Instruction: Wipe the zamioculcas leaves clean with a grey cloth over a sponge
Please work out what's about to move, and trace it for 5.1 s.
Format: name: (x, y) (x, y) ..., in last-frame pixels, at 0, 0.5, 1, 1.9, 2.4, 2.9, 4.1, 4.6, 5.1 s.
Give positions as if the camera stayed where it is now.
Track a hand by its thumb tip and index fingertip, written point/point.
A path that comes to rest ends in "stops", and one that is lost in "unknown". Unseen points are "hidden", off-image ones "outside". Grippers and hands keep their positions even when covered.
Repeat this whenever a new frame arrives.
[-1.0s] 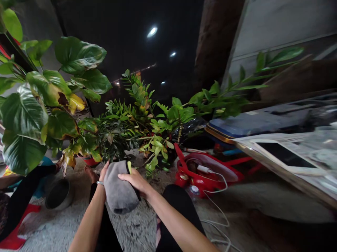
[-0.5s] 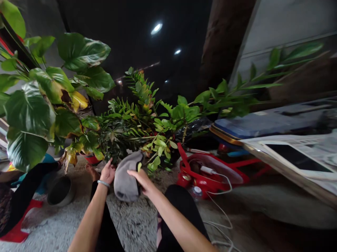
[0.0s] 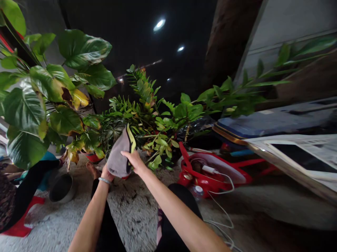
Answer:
grey cloth with yellow-green inside: (121, 153) (123, 174) (127, 185) (121, 176) (111, 163) (107, 152) (112, 182) (113, 175) (118, 147)
left hand: (113, 157)/(116, 155) (118, 176)/(117, 168) (128, 184)/(123, 174) (120, 172)/(117, 167) (111, 163)/(108, 161) (109, 158)/(107, 157) (111, 173)/(109, 171) (113, 168)/(111, 167) (118, 147)/(115, 145)
right hand: (119, 153)/(120, 153) (123, 175)/(123, 171) (128, 163)/(127, 159) (127, 151)/(126, 153) (128, 149)/(129, 146) (127, 156)/(126, 152) (134, 158)/(132, 154) stops

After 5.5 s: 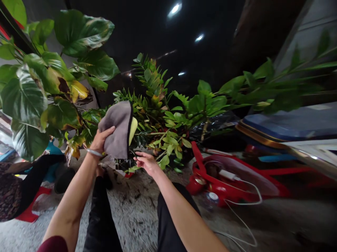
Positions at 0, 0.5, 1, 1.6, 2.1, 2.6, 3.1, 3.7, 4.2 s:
grey cloth with yellow-green inside: (119, 130) (125, 147) (128, 163) (126, 165) (124, 166) (117, 175) (119, 172) (112, 171) (111, 181)
left hand: (117, 131)/(114, 126) (124, 141)/(123, 134) (128, 154)/(128, 147) (127, 156)/(127, 149) (126, 157)/(126, 151) (117, 164)/(116, 156) (121, 165)/(120, 159) (112, 162)/(112, 155) (110, 171)/(110, 163)

